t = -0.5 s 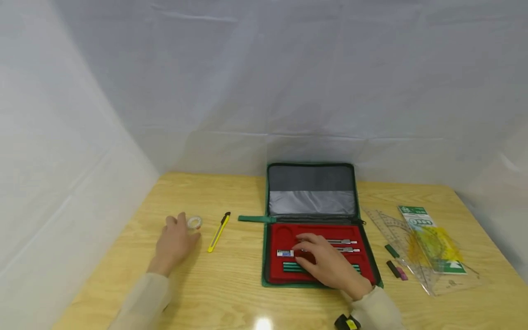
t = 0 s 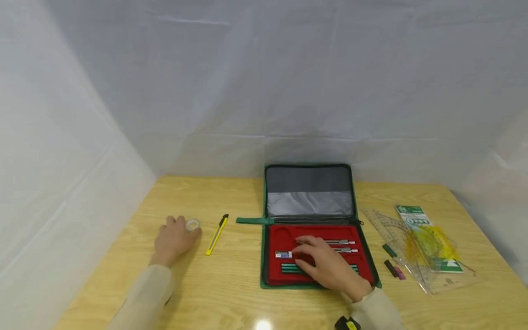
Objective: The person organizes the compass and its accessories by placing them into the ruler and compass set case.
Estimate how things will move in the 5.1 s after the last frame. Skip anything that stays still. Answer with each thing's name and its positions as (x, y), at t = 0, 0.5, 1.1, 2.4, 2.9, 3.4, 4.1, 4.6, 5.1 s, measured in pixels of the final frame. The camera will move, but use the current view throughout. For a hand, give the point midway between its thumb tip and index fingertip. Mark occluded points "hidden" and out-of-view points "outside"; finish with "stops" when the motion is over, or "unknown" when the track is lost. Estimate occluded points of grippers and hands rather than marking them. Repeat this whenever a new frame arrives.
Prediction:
small white tape roll: (191, 225) (190, 225) (208, 220) (279, 231) (281, 234) stops
left hand: (187, 227) (184, 229) (204, 221) (273, 232) (274, 233) (267, 231) (272, 235) (269, 234) (266, 233)
right hand: (285, 255) (288, 255) (294, 249) (314, 250) (316, 252) (303, 246) (283, 237) stops

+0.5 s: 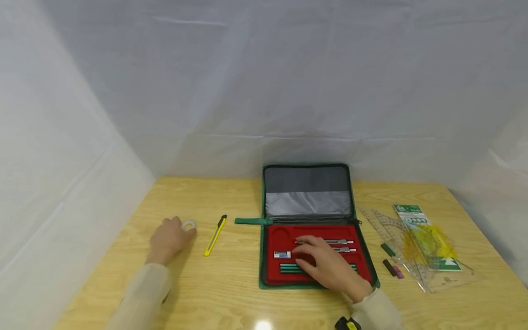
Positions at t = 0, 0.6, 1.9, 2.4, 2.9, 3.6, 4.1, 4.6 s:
small white tape roll: (188, 225) (206, 221) (278, 231) (280, 234) stops
left hand: (183, 229) (202, 222) (271, 233) (273, 233) (266, 231) (270, 235) (268, 234) (265, 233)
right hand: (286, 255) (293, 249) (313, 250) (315, 251) (302, 246) (281, 237) stops

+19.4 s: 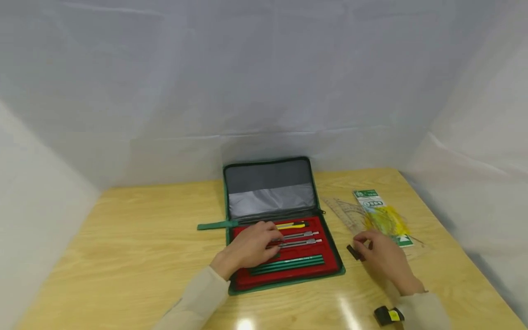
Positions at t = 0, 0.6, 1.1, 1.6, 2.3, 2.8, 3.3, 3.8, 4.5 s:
small clear and silver compass accessory: hidden (361, 244) (359, 247) (357, 245) (335, 242) (312, 243) (291, 250) (286, 251) (286, 252)
left hand: (276, 243) (278, 245) (275, 246) (272, 244) (261, 244) (252, 245) (245, 247) (244, 248) (248, 248)
right hand: (343, 239) (351, 246) (347, 251) (346, 246) (327, 242) (305, 244) (285, 251) (281, 251) (280, 250)

